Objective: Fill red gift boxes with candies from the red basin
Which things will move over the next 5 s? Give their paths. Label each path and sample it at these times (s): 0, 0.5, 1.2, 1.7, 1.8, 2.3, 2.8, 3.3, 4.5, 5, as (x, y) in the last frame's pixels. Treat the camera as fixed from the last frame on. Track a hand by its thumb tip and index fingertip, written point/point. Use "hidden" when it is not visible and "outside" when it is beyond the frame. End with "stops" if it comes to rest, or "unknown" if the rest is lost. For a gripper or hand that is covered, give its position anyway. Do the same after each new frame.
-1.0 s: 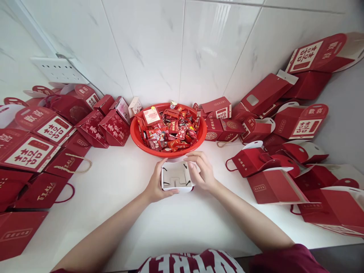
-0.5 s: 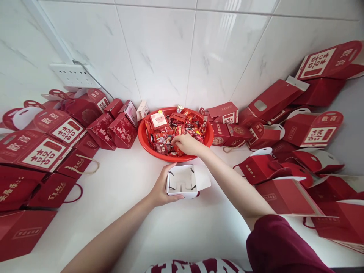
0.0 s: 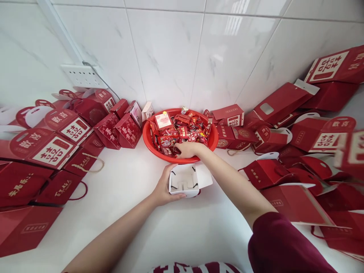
red gift box with white interior: (184, 180) (183, 181) (185, 183) (182, 179) (181, 179) (186, 187) (186, 188) (184, 189) (183, 184) (183, 184)
slim red wrapped candy: hidden hidden hidden hidden (176, 152) (196, 142) (182, 195) (182, 195) hidden hidden
left hand: (184, 197)/(177, 165) (184, 197)/(177, 165) (186, 199)/(178, 165) (183, 195)/(175, 164) (183, 195)/(175, 164) (185, 208)/(179, 172) (187, 207)/(180, 172) (184, 209)/(176, 176) (183, 201)/(178, 169) (183, 201)/(179, 168)

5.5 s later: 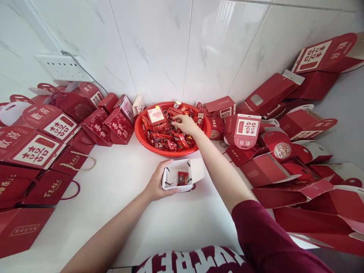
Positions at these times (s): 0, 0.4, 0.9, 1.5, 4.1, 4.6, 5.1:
small red and white candy: (174, 121) (174, 171) (175, 179) hidden hidden hidden hidden
left hand: (179, 191)/(172, 161) (178, 190)/(172, 160) (150, 178)/(152, 157) (170, 196)/(172, 173) unknown
right hand: (173, 124)/(172, 120) (175, 155)/(170, 153) (220, 176)/(212, 159) (185, 199)/(192, 165) (198, 185)/(194, 182) (211, 176)/(205, 171) (187, 149)/(181, 147)

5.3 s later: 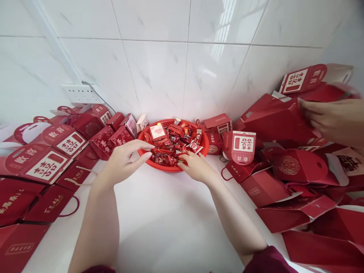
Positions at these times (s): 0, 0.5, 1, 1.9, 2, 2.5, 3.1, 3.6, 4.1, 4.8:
red double-happiness gift box with cord handles: (240, 146) (240, 146) (240, 146) (232, 147) (236, 148) (208, 155) (176, 205) (174, 205) (175, 207) (182, 218)
left hand: (150, 154)/(152, 148) (154, 159)/(156, 158) (150, 164)/(152, 159) (152, 167)/(153, 158) (153, 167)/(153, 158) (185, 195)/(185, 158) (168, 197)/(170, 185) (170, 197)/(171, 184) (154, 190)/(166, 179) (167, 200)/(174, 184)
right hand: (180, 161)/(178, 160) (193, 147)/(191, 139) (168, 155)/(161, 157) (221, 135)/(238, 126) (228, 141)/(252, 131) (223, 143)/(208, 143) (198, 190)/(193, 194) (181, 210)/(175, 212) (181, 204)/(176, 186) (185, 199)/(187, 205)

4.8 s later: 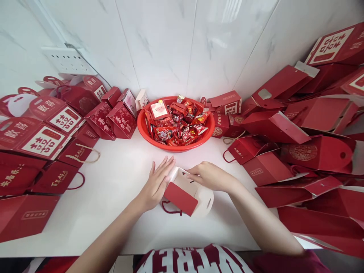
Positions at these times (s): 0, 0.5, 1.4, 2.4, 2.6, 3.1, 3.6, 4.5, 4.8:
red double-happiness gift box with cord handles: (184, 193) (181, 189) (185, 186) (177, 169) (176, 168) (177, 167) stops
red candy packet with gold emblem: hidden hidden hidden hidden hidden (177, 129) (172, 166) stops
left hand: (168, 177)/(176, 162) (171, 185)/(179, 174) (183, 208)/(172, 159) (175, 187)/(171, 151) (176, 186)/(172, 152) (177, 186)/(173, 152) stops
right hand: (187, 176)/(188, 181) (188, 208)/(181, 173) (187, 210)/(197, 160) (178, 138)/(172, 136) (169, 146)/(162, 140) (176, 130)/(175, 135) (188, 148)/(184, 148) (178, 139)/(174, 131) (179, 120)/(181, 124)

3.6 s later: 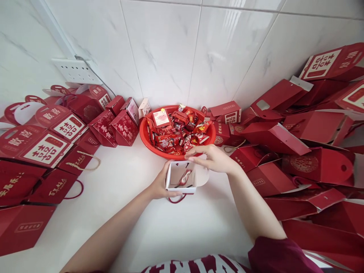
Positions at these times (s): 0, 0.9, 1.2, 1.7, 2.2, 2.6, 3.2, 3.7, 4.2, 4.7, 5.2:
red double-happiness gift box with cord handles: (182, 177) (183, 177) (182, 176) (182, 177) (182, 177) (181, 177) (182, 184) stops
red polka-dot candy packet: hidden hidden hidden hidden hidden (184, 152) (188, 181) stops
left hand: (182, 195)/(178, 162) (181, 197)/(177, 160) (181, 197)/(177, 162) (182, 196)/(178, 162) (181, 196)/(178, 162) (181, 196)/(178, 161) (178, 205)/(176, 162) stops
right hand: (192, 157)/(187, 157) (180, 148)/(177, 139) (182, 129)/(183, 132) (175, 140)/(168, 139) (172, 147)/(168, 147) (189, 158)/(183, 159) (188, 148)/(183, 149) (185, 158)/(174, 146) (178, 155)/(175, 149) (180, 145)/(176, 140) (179, 140)/(177, 135)

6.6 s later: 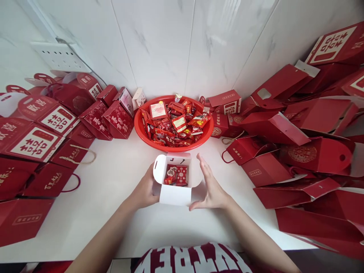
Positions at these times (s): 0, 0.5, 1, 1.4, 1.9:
red double-happiness gift box with cord handles: (176, 178) (178, 179) (178, 187) (179, 185) (174, 181)
left hand: (168, 195)/(164, 162) (170, 178)/(171, 173) (166, 180)/(166, 164) (168, 189)/(175, 175) (179, 198)/(181, 175)
right hand: (192, 213)/(202, 163) (207, 179)/(203, 160) (193, 227)/(195, 178) (187, 190)/(188, 173) (180, 185)/(180, 168)

